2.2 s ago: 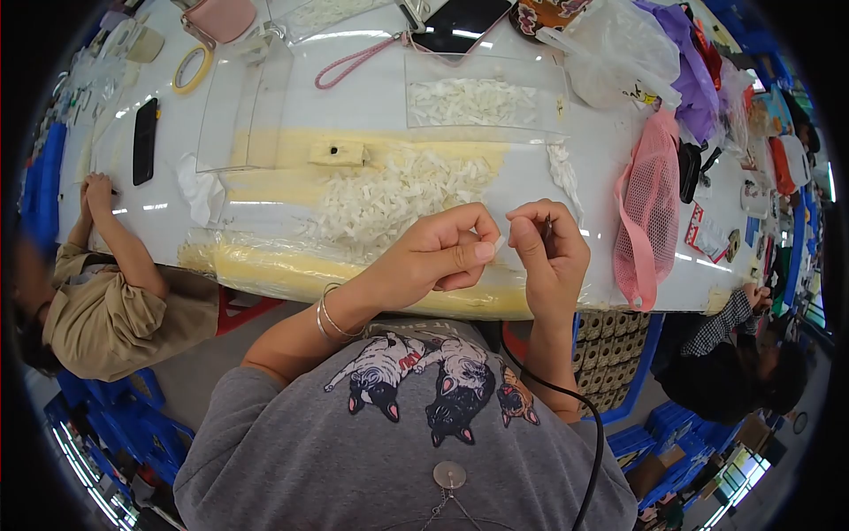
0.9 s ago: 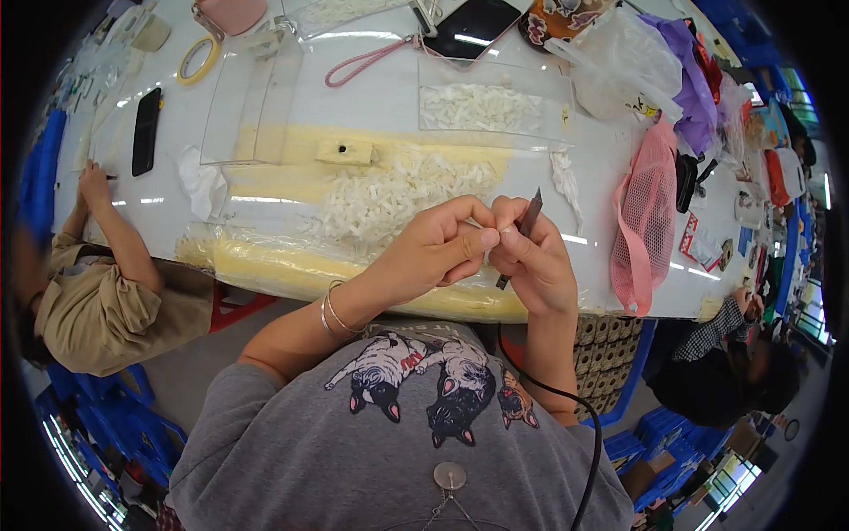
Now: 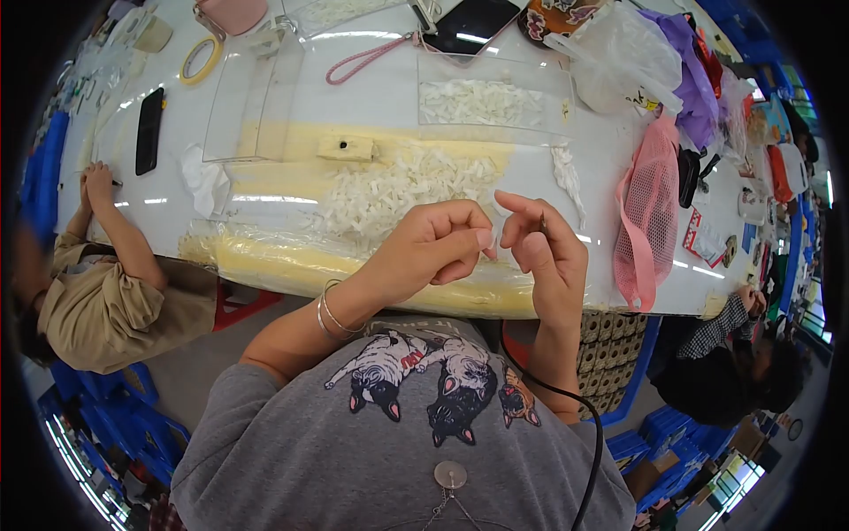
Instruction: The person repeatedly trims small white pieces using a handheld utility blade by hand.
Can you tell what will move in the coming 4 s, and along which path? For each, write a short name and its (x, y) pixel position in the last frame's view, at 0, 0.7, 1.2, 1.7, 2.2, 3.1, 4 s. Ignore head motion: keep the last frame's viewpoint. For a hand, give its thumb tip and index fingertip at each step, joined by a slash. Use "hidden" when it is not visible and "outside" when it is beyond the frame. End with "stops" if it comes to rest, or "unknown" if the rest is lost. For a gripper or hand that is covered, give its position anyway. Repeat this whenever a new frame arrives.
metal utility blade: (540, 236) (550, 255) (554, 249) (543, 248) (515, 256) (515, 257) (526, 213)
small white piece: (494, 243) (495, 249) (511, 257) (507, 250) (504, 243) (502, 251) hidden
left hand: (487, 234)/(483, 251) (488, 233)/(482, 254) (500, 242)/(502, 258) (496, 237)/(500, 251) (491, 231)/(501, 241) (494, 239)/(502, 246) (468, 238)/(446, 260)
right hand: (513, 234)/(504, 204) (506, 247)/(513, 212) (515, 242)/(514, 238) (518, 246)/(523, 214) (505, 258)/(511, 210) (506, 260)/(508, 215) (504, 212)/(514, 210)

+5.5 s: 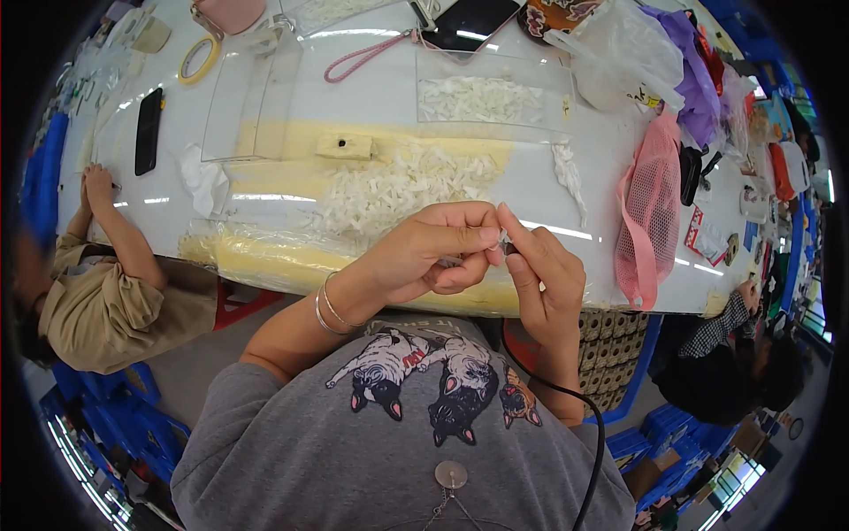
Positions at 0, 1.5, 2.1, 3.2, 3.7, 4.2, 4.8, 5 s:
metal utility blade: (512, 250) (508, 248) (544, 233) (514, 166) (511, 158) (523, 166) (529, 234) (529, 271)
small white piece: hidden hidden hidden hidden hidden hidden (490, 197) (497, 228)
left hand: (492, 227)/(493, 254) (482, 229)/(481, 257) (493, 237)/(484, 264) (462, 245)/(437, 255) (457, 210)/(438, 230) (454, 198)/(442, 220) (470, 195)/(473, 218) (487, 209)/(488, 228)
right hand: (505, 254)/(506, 207) (506, 250)/(505, 204) (521, 235)/(534, 202) (501, 162)/(508, 163) (501, 175)/(507, 169) (500, 172)/(511, 169) (500, 201)/(508, 194) (507, 221)/(513, 212)

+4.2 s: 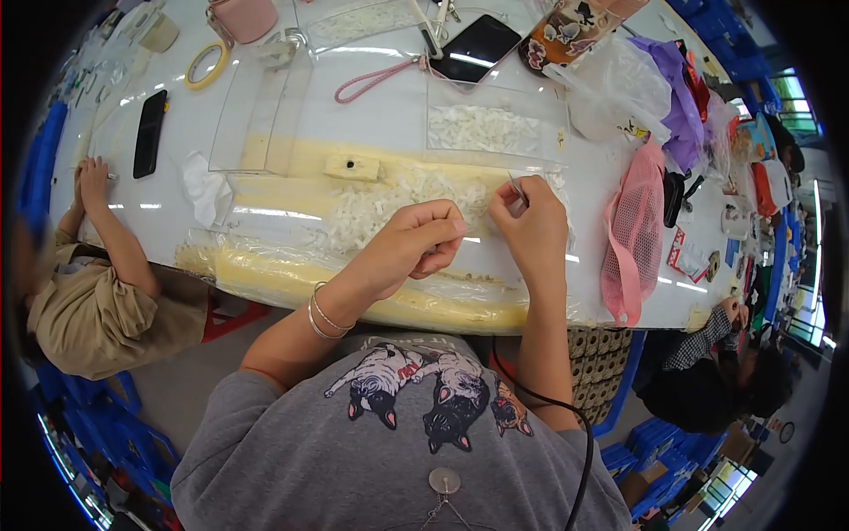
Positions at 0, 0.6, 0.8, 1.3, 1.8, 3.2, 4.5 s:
metal utility blade: (520, 194) (527, 257) (528, 290) (562, 271) (538, 253) (507, 259) (517, 237)
small white piece: hidden (492, 223) (500, 252) (501, 260) (495, 248) (499, 252) (492, 253)
left hand: (460, 222)/(448, 243) (475, 221)/(477, 241) (492, 235)/(491, 252) (492, 246)/(491, 269) (483, 241)/(487, 257) (487, 246)/(488, 262) (480, 243)/(481, 260)
right hand: (498, 199)/(508, 196) (501, 226)/(509, 220) (507, 245)/(515, 237) (506, 266)/(512, 256) (506, 256)/(510, 216) (505, 268)/(506, 228) (507, 247)/(515, 208)

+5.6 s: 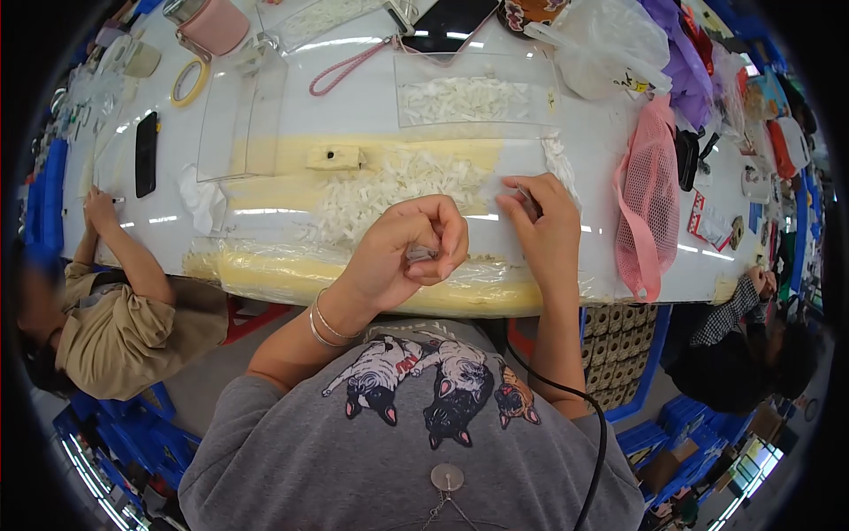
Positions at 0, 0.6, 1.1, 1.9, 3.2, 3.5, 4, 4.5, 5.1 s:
metal utility blade: (527, 200) (512, 187) (504, 221) (490, 251) (477, 251) (493, 225) (519, 189) (511, 183) (510, 227)
small white piece: hidden hidden (474, 231) (478, 243) (462, 248) (465, 250) hidden hidden hidden
handful of small white pieces: (421, 254) hidden hidden hidden hidden hidden (436, 286) (422, 252) (420, 257)
left hand: (434, 236)/(441, 244) (462, 212)/(461, 230) (470, 234)/(467, 242) (463, 239)/(472, 252) (452, 241)/(458, 255) (453, 245)/(456, 259) (444, 272)/(441, 291) (452, 216)/(448, 248) (455, 205)/(463, 225)
right hand: (508, 198)/(513, 186) (496, 192)/(505, 190) (484, 224)/(496, 215) (488, 258)/(482, 211) (478, 259)/(466, 212) (486, 235)/(486, 191) (497, 183)/(500, 174) (490, 184)/(497, 179) (488, 228)/(485, 186)

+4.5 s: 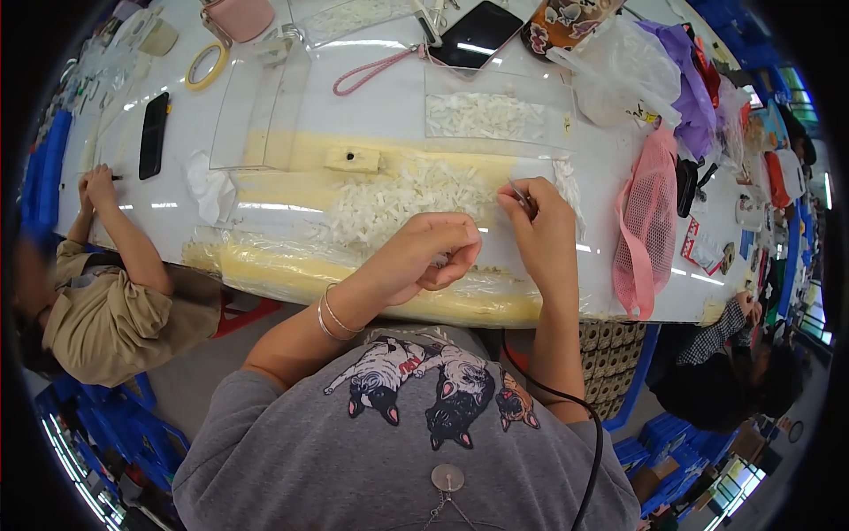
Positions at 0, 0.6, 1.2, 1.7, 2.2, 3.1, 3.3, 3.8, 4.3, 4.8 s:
metal utility blade: (524, 200) (528, 243) (504, 253) (505, 253) (505, 255) (504, 255) (504, 256) (506, 255) (510, 258) (554, 253)
small white piece: hidden (490, 230) (493, 242) (494, 244) (494, 245) (495, 247) (495, 249) (496, 247) (501, 251) (509, 265)
left hand: (471, 228)/(465, 258) (480, 218)/(484, 237) (478, 223)/(481, 246) (480, 225)/(481, 248) (478, 226)/(478, 248) (479, 227)/(481, 249) (480, 228)/(482, 250) (482, 228)/(483, 249) (486, 234)/(487, 252) (504, 256)/(498, 268)
right hand: (505, 199)/(511, 195) (506, 242)/(509, 202) (496, 256)/(499, 208) (498, 260)/(497, 211) (498, 261)/(496, 212) (501, 262)/(497, 215) (500, 263)/(498, 214) (502, 261)/(501, 215) (506, 260)/(506, 217) (517, 245)/(521, 239)

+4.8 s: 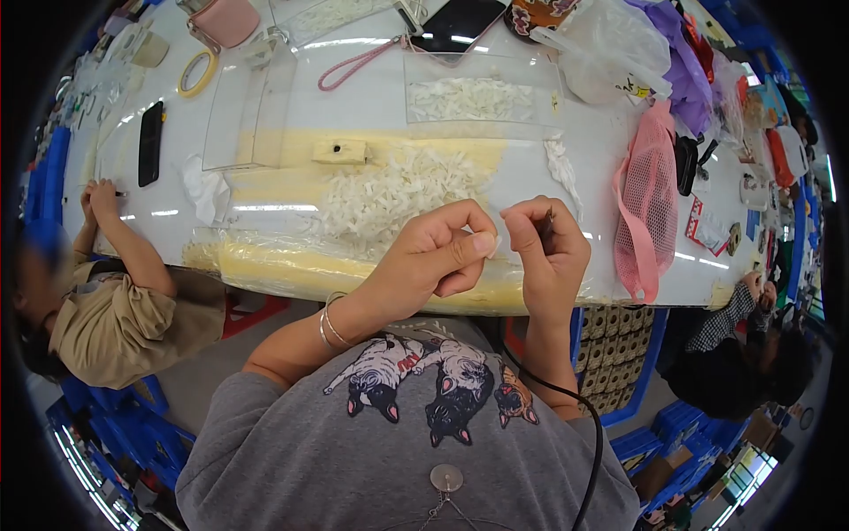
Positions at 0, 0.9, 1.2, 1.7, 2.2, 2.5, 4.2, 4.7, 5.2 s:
metal utility blade: (544, 232) (558, 215) (560, 221) (554, 329) (650, 296) (607, 305) hidden hidden (743, 476)
left hand: (489, 236)/(484, 250) (496, 89)/(523, 75) (498, 112)/(540, 76) (466, 114)/(575, 143) (482, 305)/(588, 287) unknown
right hand: (503, 225)/(508, 219) (536, 197)/(544, 196) (540, 199)/(547, 200) (583, 293)/(517, 285) (689, 275)/(649, 263) (643, 289)/(608, 268) unknown

